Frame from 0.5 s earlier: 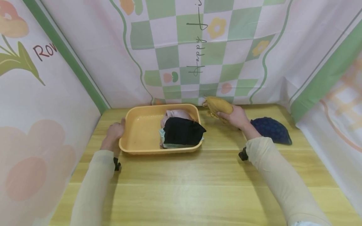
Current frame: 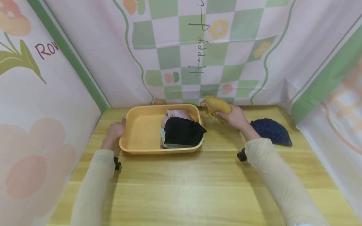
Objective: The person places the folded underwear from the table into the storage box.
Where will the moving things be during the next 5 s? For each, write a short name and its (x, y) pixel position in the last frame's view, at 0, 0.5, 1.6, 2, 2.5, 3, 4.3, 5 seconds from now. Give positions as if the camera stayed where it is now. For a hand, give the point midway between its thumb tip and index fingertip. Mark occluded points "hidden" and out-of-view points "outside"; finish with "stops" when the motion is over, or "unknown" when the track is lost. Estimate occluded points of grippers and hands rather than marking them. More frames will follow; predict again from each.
mustard yellow folded bra: (217, 105) (215, 105) (207, 102) (201, 101) (195, 101) (187, 102) (180, 114) (182, 114)
right hand: (226, 112) (225, 111) (216, 108) (211, 106) (204, 106) (197, 106) (193, 112) (198, 109)

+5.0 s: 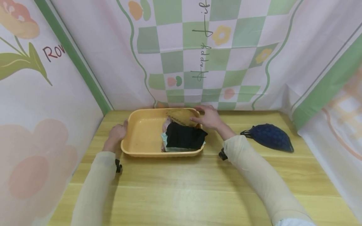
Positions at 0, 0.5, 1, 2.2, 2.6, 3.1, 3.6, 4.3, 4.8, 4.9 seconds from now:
right hand: (200, 113) (207, 112) (213, 112) (225, 112) (229, 114) (237, 115) (246, 116) (253, 118) (258, 119) (259, 120)

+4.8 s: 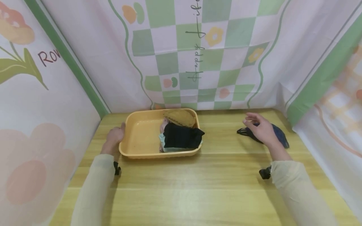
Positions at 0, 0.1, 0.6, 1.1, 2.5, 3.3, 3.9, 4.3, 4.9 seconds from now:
navy blue folded bra: (275, 134) (275, 134) (275, 134) (275, 134) (263, 133) (262, 132) (260, 132) (261, 128) (262, 126)
right hand: (253, 117) (254, 117) (261, 119) (266, 121) (273, 128) (275, 132) stops

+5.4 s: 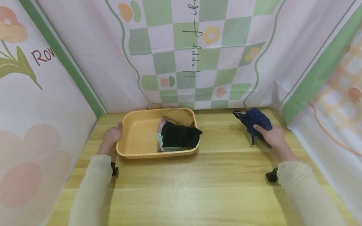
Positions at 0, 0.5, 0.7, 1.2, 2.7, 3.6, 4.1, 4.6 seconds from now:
navy blue folded bra: (256, 121) (251, 120) (248, 120) (240, 119) (222, 119) (214, 111) (203, 108) (189, 107)
right hand: (268, 127) (262, 125) (259, 124) (251, 122) (230, 122) (222, 114) (212, 110) (198, 110)

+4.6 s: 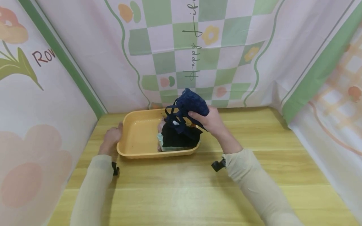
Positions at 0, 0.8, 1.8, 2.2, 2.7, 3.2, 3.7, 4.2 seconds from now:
navy blue folded bra: (189, 107) (170, 112) (144, 129) (139, 136) (140, 142) (141, 142) stops
right hand: (198, 110) (178, 115) (158, 133) (155, 137) (153, 141) (154, 137) (158, 136) (163, 134)

